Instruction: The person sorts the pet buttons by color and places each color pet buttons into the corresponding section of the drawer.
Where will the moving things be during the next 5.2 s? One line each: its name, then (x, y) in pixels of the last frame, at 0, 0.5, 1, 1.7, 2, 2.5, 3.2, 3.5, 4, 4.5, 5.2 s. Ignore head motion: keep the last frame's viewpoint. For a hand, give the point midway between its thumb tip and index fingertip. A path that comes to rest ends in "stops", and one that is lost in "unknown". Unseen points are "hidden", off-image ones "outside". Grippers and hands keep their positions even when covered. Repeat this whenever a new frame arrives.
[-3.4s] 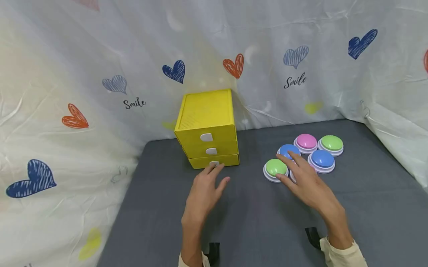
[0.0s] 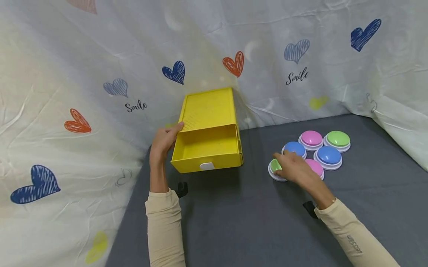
green pet button: (278, 168) (277, 169) (274, 165) (219, 136) (191, 141) (188, 151) (193, 151) stops
right hand: (260, 165) (260, 168) (257, 163) (203, 135) (176, 141) (174, 151) (177, 144) (202, 129) (282, 124) (317, 135) (317, 136)

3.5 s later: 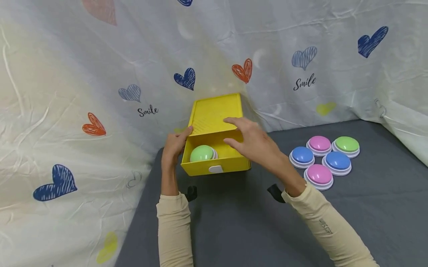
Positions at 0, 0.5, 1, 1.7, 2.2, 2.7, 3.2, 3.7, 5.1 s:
green pet button: (203, 154) (203, 154) (203, 154) (203, 154) (203, 154) (203, 154) (203, 154) (203, 154) (204, 141)
green pet button: (346, 146) (346, 146) (343, 144) (343, 144) (334, 133) (275, 134) (227, 143) (225, 150) (231, 139)
yellow drawer with white handle: (216, 157) (216, 157) (216, 157) (216, 157) (216, 157) (216, 157) (216, 157) (216, 157) (216, 148)
right hand: (212, 132) (290, 128) (325, 140) (326, 141) (314, 131) (257, 132) (210, 142) (210, 151) (206, 154)

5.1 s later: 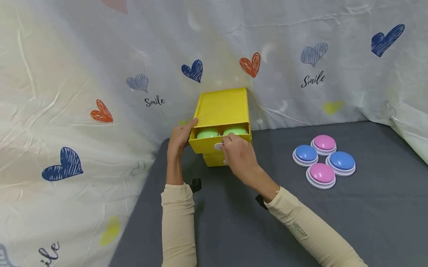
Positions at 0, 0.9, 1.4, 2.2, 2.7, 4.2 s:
yellow drawer with white handle: (213, 155) (226, 149) (225, 148) (223, 160) stops
right hand: (210, 147) (219, 147) (218, 149) (222, 172) (236, 166) (286, 153)

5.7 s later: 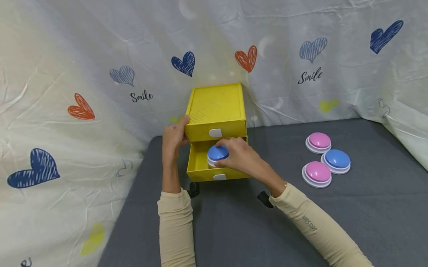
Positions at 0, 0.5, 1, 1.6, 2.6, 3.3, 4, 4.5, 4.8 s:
blue pet button: (218, 155) (205, 160) stops
blue pet button: (336, 161) (336, 161) (336, 161) (336, 161) (333, 160) (325, 145) (243, 147) (230, 157) (233, 159)
right hand: (203, 156) (192, 160) (190, 160) (236, 139) (315, 159) (302, 144) (226, 149) (215, 158) (216, 157)

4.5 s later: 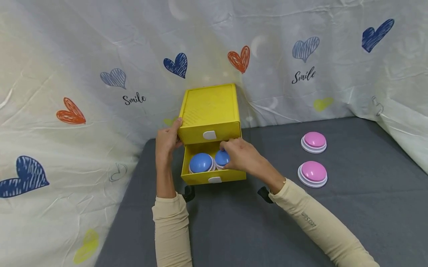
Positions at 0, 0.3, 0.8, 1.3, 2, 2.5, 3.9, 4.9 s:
pink pet button: (312, 174) (312, 174) (312, 174) (312, 174) (312, 174) (312, 174) (312, 174) (295, 171)
yellow drawer with white handle: (214, 168) (214, 168) (214, 168) (214, 154) (215, 149) stops
yellow drawer with white handle: hidden hidden hidden hidden (217, 162) (217, 166) (219, 180) (219, 180)
right hand: (210, 160) (211, 159) (206, 175) (206, 155) (211, 158) (211, 168) (275, 161) (277, 169)

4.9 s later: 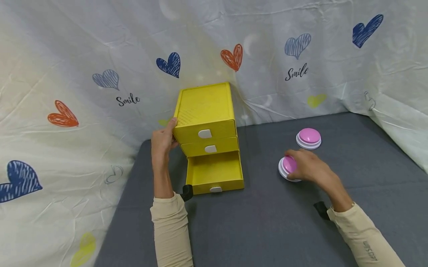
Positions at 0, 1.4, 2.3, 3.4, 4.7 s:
pink pet button: (290, 167) (204, 171) (200, 176) stops
pink pet button: (308, 138) (308, 138) (308, 138) (303, 137) (281, 144)
right hand: (272, 166) (189, 172) (187, 176) (280, 134) (263, 142)

